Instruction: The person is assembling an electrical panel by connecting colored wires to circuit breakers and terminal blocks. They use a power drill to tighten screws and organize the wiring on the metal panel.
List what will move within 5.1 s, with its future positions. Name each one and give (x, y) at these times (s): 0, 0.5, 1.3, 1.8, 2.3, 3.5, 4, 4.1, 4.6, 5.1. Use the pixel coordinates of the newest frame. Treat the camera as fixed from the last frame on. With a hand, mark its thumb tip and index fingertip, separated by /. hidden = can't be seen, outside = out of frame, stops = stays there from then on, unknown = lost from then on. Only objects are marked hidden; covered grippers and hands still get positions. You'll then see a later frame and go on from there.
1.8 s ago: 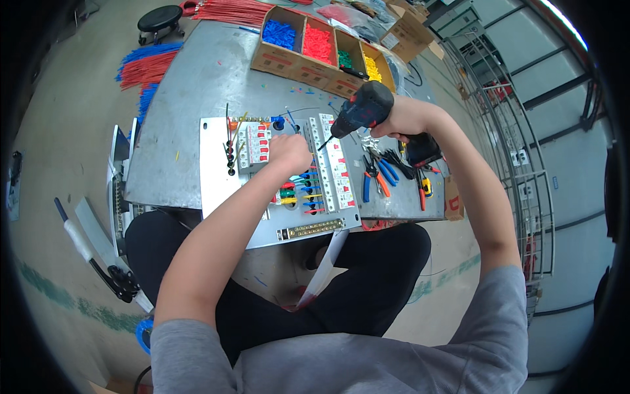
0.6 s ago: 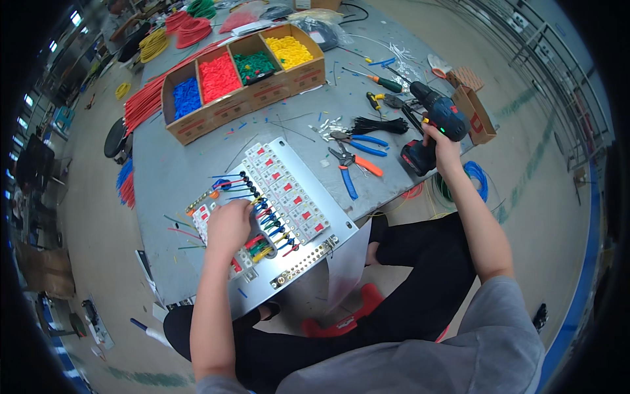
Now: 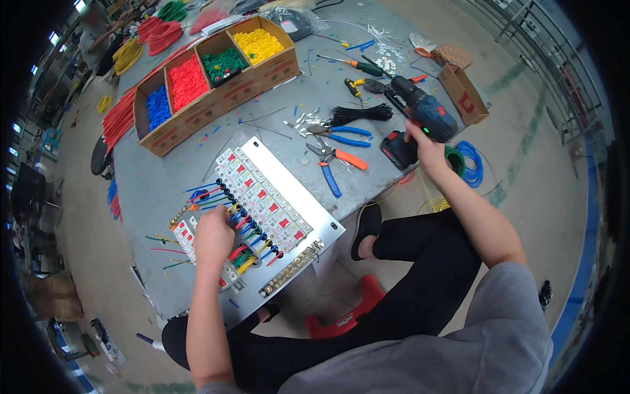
blue and black cordless drill: (421, 123) (416, 119) (408, 126) stops
left hand: (225, 219)/(225, 219) (216, 227)/(216, 220) (234, 205)/(231, 213) (233, 208)/(232, 213) (231, 211)/(232, 216) (228, 206)/(225, 201) (233, 196)/(228, 201) (234, 195)/(229, 201) (232, 199)/(231, 197) (229, 205)/(226, 198)
right hand: (407, 122)/(407, 111) (403, 157)/(413, 132) (239, 198)/(226, 168) (246, 203)/(239, 177) (245, 206)/(236, 175) (222, 195)/(222, 193) (222, 196)/(219, 192) (222, 197)/(219, 192) (234, 187)/(236, 182) (219, 200)/(222, 194)

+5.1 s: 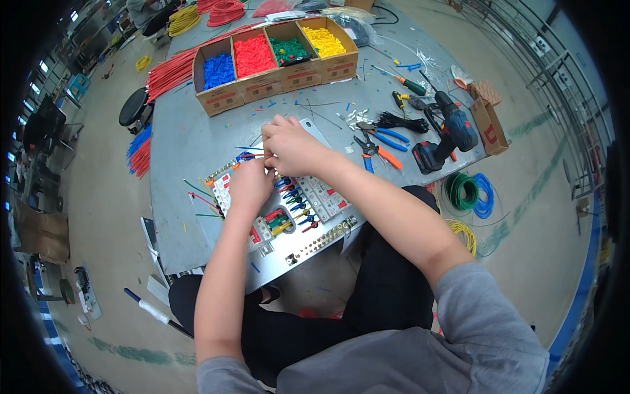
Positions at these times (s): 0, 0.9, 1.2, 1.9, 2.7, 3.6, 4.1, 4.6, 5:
short blue wire: hidden hidden hidden hidden hidden (270, 172) (277, 176) (285, 180) (285, 180)
left hand: (273, 173)/(270, 166) (266, 176)/(265, 177) (263, 178)/(261, 181) (266, 182)/(269, 177) (272, 167)/(271, 165) (259, 161)/(270, 167) (264, 166)/(272, 168) (247, 205)/(247, 192) (234, 203)/(235, 191)
right hand: (270, 163)/(273, 159) (276, 165)/(276, 165) (279, 162)/(278, 163) (283, 163)/(282, 165) (288, 133)/(281, 134) (287, 147)/(276, 144) (308, 164)/(305, 133) (338, 213)/(340, 177) (345, 254)/(339, 221)

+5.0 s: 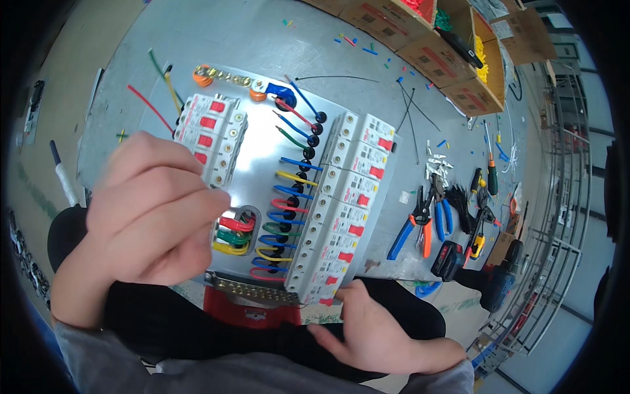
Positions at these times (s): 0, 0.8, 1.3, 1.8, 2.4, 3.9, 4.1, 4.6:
metal panel with circuit breakers: (264, 187) (261, 181) (264, 174) (263, 175) (267, 185) (261, 182) stops
left hand: (197, 215)/(213, 195) (174, 157)/(183, 147) (207, 172)/(207, 124) (206, 169)/(196, 104) (207, 168)/(216, 107) (208, 211)/(220, 102) (206, 228)/(217, 110) (219, 231)/(219, 111)
right hand: (312, 333)/(332, 291) (282, 351)/(263, 309) (337, 283)/(324, 254) (348, 248)/(338, 198) (329, 298)/(327, 249) (271, 367)/(269, 360) (264, 330)/(274, 316) (250, 307)/(257, 280)

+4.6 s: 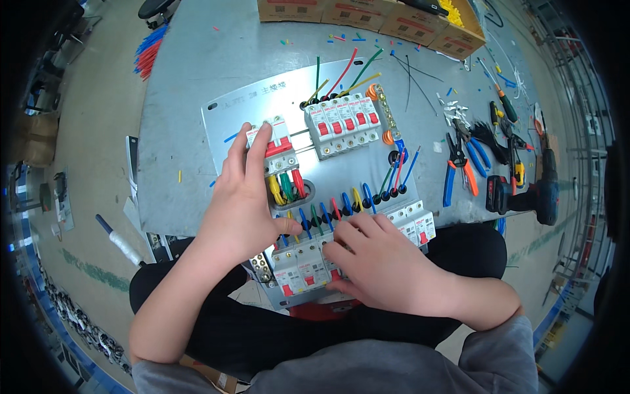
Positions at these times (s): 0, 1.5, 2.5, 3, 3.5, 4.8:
left hand: (294, 225)/(264, 126) (283, 231)/(291, 213) (319, 304)/(303, 305) (343, 338)/(346, 335) (376, 317)/(370, 311) (367, 195)/(362, 201)
right hand: (339, 282)/(339, 253) (349, 276)/(342, 252) (368, 331)/(343, 327) (372, 329)/(383, 329) (417, 354)/(416, 357) (515, 194)/(524, 181)

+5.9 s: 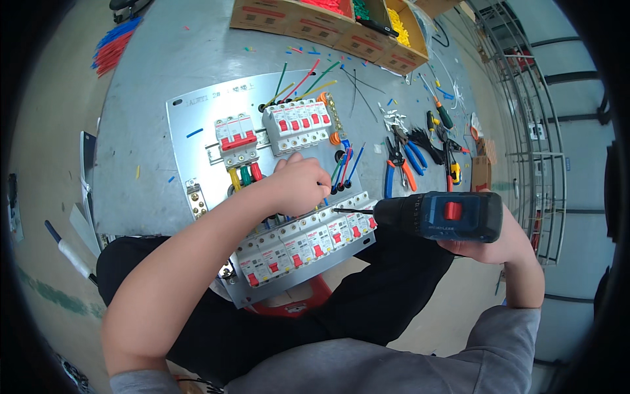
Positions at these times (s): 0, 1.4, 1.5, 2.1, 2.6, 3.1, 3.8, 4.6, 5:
blue and black cordless drill: (448, 219) (536, 234) (552, 189) (473, 184) stops
short green wire: (335, 173) hidden hidden (323, 161) (317, 162) (337, 173) hidden hidden hidden
left hand: (325, 194)/(323, 199) (323, 189)/(318, 183) (326, 184)/(320, 177) (321, 175)/(308, 178) (324, 175)/(314, 173) (316, 172)/(313, 173) (317, 181)/(309, 179) (314, 168)/(314, 160) (309, 164)/(313, 156)
right hand: (443, 248)/(446, 221) (509, 233)/(502, 200) (508, 186)/(506, 166) (457, 170)/(460, 162) (433, 204)/(440, 203) (322, 154)/(322, 142) (324, 155)/(327, 152) (335, 172)/(341, 172) (334, 168)/(337, 168)

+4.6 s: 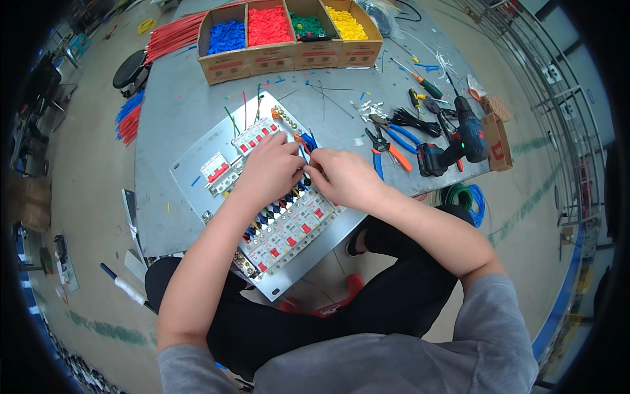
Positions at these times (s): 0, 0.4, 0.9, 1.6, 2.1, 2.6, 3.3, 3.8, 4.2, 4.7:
blue and black cordless drill: (461, 143) (461, 143) (461, 143) (461, 143) (461, 143) (461, 143) (461, 143) (461, 142) (455, 134) (403, 141)
short green wire: hidden hidden (304, 170) (304, 171) (304, 172) (307, 174) (301, 177) (306, 192) (314, 186) (318, 185)
left hand: (298, 174)/(298, 167) (293, 171)/(296, 164) (294, 170)/(298, 169) (292, 167)/(292, 169) (292, 168)/(294, 167) (295, 171)/(297, 170) (296, 179)/(299, 171) (306, 180)/(305, 186) (307, 180)/(307, 188) (312, 178)/(312, 185)
right hand: (310, 172)/(319, 170) (308, 169)/(315, 168) (310, 174)/(313, 179) (310, 175)/(312, 179) (312, 176)/(315, 176) (315, 182)/(318, 180) (376, 187)/(379, 186) (454, 170)/(460, 143) (467, 131)/(463, 118) (450, 175)/(453, 160)

